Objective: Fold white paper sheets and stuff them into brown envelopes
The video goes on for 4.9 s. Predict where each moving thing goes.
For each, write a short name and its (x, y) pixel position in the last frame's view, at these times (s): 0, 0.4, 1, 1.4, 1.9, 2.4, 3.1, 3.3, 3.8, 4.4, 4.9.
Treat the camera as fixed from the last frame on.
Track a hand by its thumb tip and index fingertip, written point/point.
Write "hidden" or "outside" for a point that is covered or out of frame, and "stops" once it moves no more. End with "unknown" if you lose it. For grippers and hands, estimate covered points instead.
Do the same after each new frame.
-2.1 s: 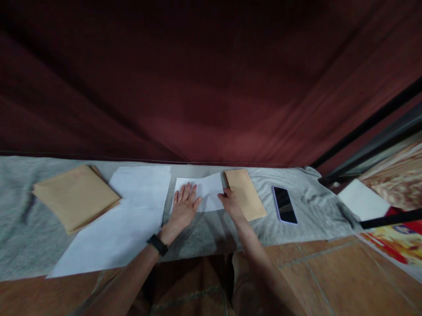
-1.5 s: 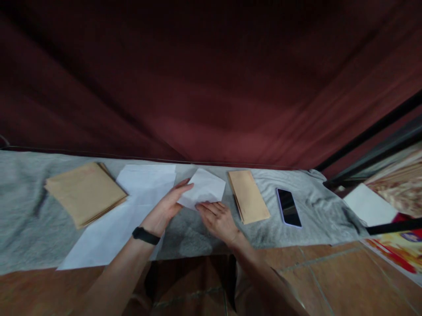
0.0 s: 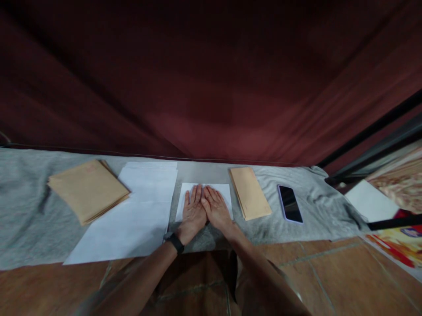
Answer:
left hand: (203, 204)/(205, 191) (202, 201)/(200, 188) (198, 199)/(192, 185) (204, 205)/(206, 190) (196, 200)/(192, 186) (207, 205)/(209, 190) (206, 206)/(207, 194) (204, 205)/(206, 194) (196, 194)/(197, 183) (202, 196)/(199, 187) (194, 195)/(191, 195)
right hand: (204, 201)/(203, 189) (209, 202)/(211, 189) (218, 201)/(222, 188) (204, 203)/(205, 190) (212, 203)/(217, 190) (214, 203)/(215, 191) (218, 207)/(220, 193) (219, 207)/(222, 193) (211, 213)/(211, 198) (212, 221)/(208, 207) (212, 224)/(207, 208)

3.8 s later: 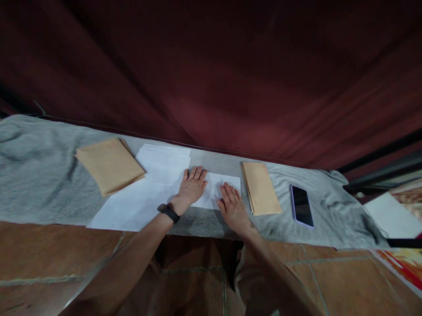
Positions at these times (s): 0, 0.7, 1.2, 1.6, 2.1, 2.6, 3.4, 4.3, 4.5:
folded white paper sheet: (214, 191) (213, 192) (212, 195) (212, 178) (211, 184) (211, 192) (210, 190) stops
left hand: (206, 182)/(207, 172) (211, 185)/(209, 175) (204, 183)/(201, 182) (203, 176)/(197, 176) (197, 187)/(204, 178) (201, 215)/(200, 216) (197, 197)/(197, 186) (218, 204)/(217, 190) (218, 201)/(217, 188)
right hand: (219, 202)/(220, 188) (220, 210)/(217, 196) (220, 213)/(216, 196) (229, 204)/(219, 188) (230, 202)/(223, 202) (227, 208)/(225, 213) (226, 195)/(227, 199) (226, 189)/(227, 191) (226, 187)/(227, 189)

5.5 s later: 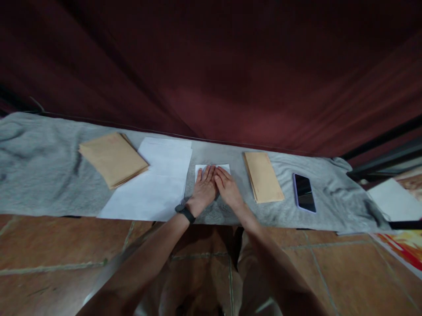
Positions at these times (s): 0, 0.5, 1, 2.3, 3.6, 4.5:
left hand: (215, 184)/(217, 171) (212, 188)/(209, 173) (209, 189)/(205, 174) (213, 192)/(211, 178) (209, 181)/(203, 168) (211, 192)/(216, 176)
right hand: (217, 177)/(214, 169) (219, 181)/(222, 169) (218, 178)/(218, 167) (227, 180)/(227, 168) stops

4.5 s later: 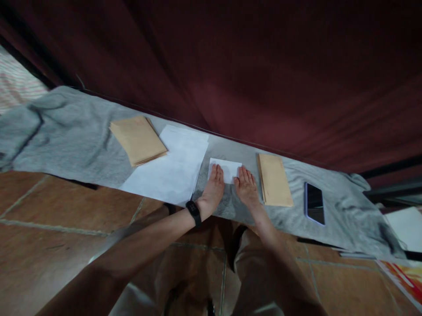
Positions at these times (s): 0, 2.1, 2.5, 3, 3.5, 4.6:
folded white paper sheet: (225, 172) (234, 159) (234, 165) (231, 179) stops
left hand: (222, 185)/(228, 171) (230, 169)/(232, 169) (225, 164)/(222, 160) (217, 174)/(218, 175) (216, 175)/(218, 177) (234, 189)/(233, 173)

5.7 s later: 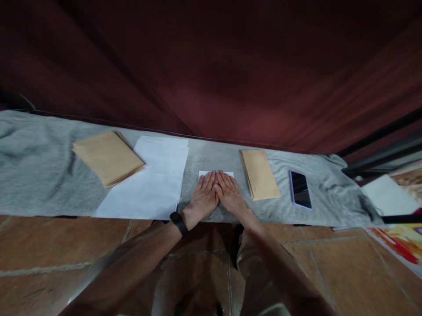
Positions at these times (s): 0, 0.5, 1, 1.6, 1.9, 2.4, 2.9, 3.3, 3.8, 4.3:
left hand: (216, 192)/(219, 178) (216, 191)/(217, 177) (211, 189)/(210, 174) (211, 190)/(204, 175) (212, 195)/(206, 178) (210, 193)/(207, 179) (209, 190)/(207, 179) (210, 189)/(206, 175) (208, 188)/(205, 175) (210, 188)/(211, 175)
right hand: (216, 187)/(217, 175) (218, 186)/(220, 174) (221, 186)/(226, 173) (224, 186)/(229, 173) (224, 184)/(230, 172) (224, 183)/(230, 171) (213, 189)/(213, 177) (215, 188)/(217, 176) (223, 187)/(227, 175) (218, 186)/(217, 175)

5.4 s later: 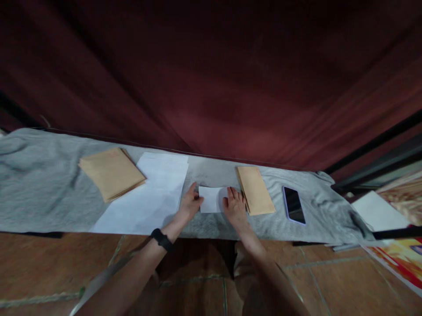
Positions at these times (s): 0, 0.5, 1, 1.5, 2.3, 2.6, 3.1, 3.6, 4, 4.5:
folded white paper sheet: (214, 199) (211, 186) (215, 188) (210, 194) stops
right hand: (226, 198)/(226, 188) (222, 198)/(215, 186) (224, 192)/(223, 190) (223, 199)/(225, 200) (217, 199)/(214, 191) (214, 202)/(216, 191) (223, 201)/(226, 189) (217, 202)/(217, 191) (218, 203)/(221, 190) (223, 201)/(226, 189)

